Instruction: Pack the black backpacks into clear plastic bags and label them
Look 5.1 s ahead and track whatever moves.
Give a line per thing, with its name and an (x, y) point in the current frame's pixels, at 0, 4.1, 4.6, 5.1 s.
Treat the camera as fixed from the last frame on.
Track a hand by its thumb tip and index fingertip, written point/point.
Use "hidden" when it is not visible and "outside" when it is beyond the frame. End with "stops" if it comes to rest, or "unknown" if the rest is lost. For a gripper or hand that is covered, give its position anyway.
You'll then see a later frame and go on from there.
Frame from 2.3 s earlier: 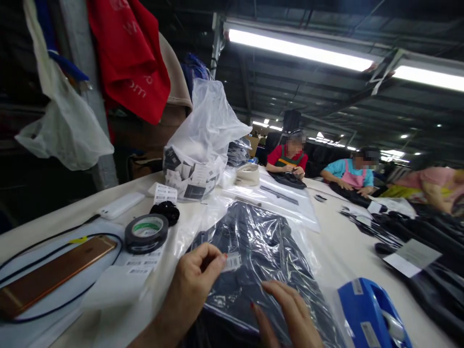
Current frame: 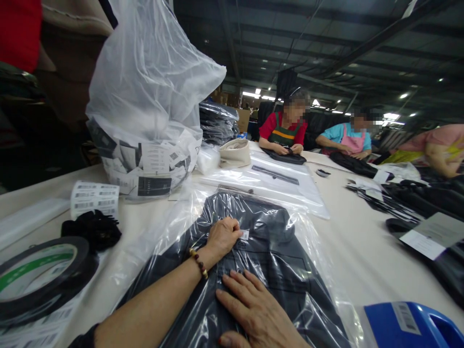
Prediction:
strip of barcode labels: (40, 331) hidden hidden outside

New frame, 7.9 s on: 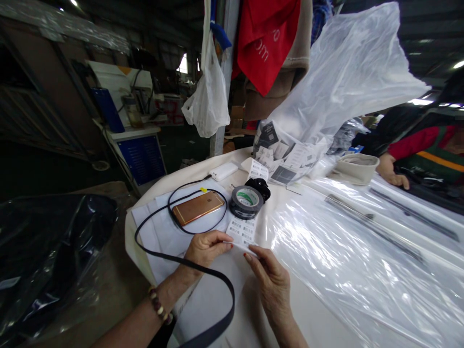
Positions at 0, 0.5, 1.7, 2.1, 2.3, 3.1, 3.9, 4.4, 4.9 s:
left hand: (231, 247)/(232, 243) (231, 249)/(238, 241) (208, 241)/(214, 245) (225, 254)/(229, 256) (228, 253)/(230, 258) (225, 252)/(229, 260) (229, 254)/(238, 249) (228, 253)/(235, 257) (206, 238)/(211, 238)
right hand: (249, 256)/(249, 250) (248, 257)/(243, 258) (246, 264)/(243, 268) (246, 267)/(242, 262) (245, 268)/(240, 257) (245, 264)/(240, 263) (245, 261)/(239, 258) (246, 265)/(240, 263) (250, 264)/(245, 263)

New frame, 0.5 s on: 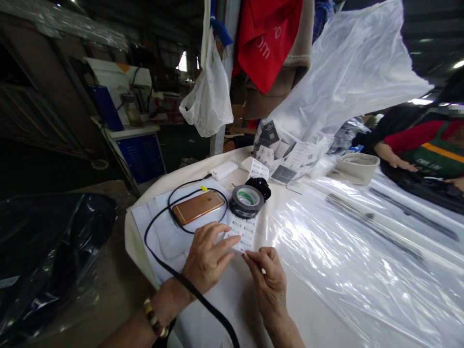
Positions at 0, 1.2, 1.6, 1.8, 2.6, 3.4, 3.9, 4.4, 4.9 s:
left hand: (232, 248)/(239, 241) (210, 241)/(216, 244) (226, 254)/(230, 256) (229, 252)/(232, 258) (226, 252)/(230, 259) (230, 253)/(239, 249) (230, 253)/(236, 257) (207, 238)/(213, 238) (226, 256)/(227, 258)
right hand: (249, 257)/(245, 258) (247, 264)/(244, 268) (247, 267)/(243, 262) (246, 268)/(241, 257) (247, 264)/(241, 263) (246, 261)/(241, 258) (248, 264)/(242, 263) (251, 264)/(246, 263) (243, 257)/(235, 246)

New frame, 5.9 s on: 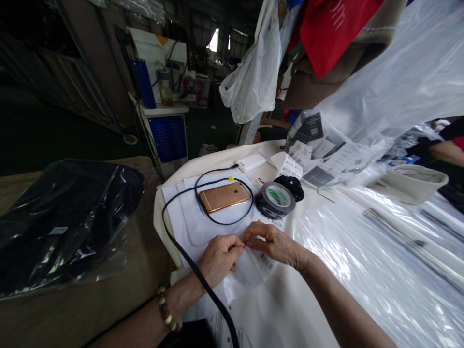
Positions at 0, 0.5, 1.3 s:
left hand: (244, 249)/(243, 256) (239, 247)/(240, 260) (241, 276)/(231, 276)
right hand: (248, 243)/(245, 247) (245, 241)/(244, 246) (237, 248)/(235, 230)

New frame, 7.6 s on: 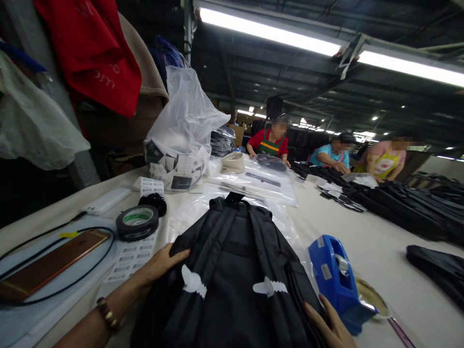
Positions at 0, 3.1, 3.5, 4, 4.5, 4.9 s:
black backpack with shoulder straps: (232, 280) (235, 227) (235, 227) (235, 227) (235, 227) (235, 233)
black and white hang tag: (234, 199) (244, 205) (242, 209) (237, 193) (242, 196) (252, 207)
left hand: (193, 248)/(189, 248) (242, 201)/(239, 200) (239, 207)/(237, 206) (239, 197)/(239, 198) (238, 201)/(243, 200) (230, 205)/(237, 204)

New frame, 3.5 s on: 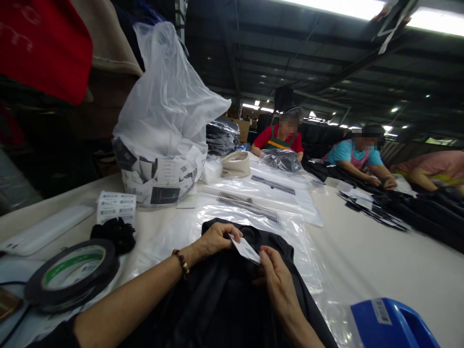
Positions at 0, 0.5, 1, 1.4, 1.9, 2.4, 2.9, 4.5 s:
black backpack with shoulder straps: (232, 295) (232, 295) (232, 295) (234, 292) (229, 289) (228, 293) (229, 305) (247, 289)
black and white hang tag: (246, 249) (238, 220) (245, 225) (260, 241) (259, 247) (259, 257) (260, 271) (232, 280)
left hand: (240, 248)/(238, 244) (240, 229)/(241, 228) (239, 236)/(247, 233) (227, 235)/(238, 232) (226, 238)/(235, 243) (232, 241)/(240, 247) (229, 254)/(226, 240) (241, 221)/(233, 221)
right hand: (260, 249)/(258, 248) (264, 245)/(259, 240) (253, 228)/(246, 223) (262, 236)/(264, 240) (261, 237)/(265, 241) (261, 251)/(265, 254) (263, 268)/(263, 259) (397, 303)/(409, 328)

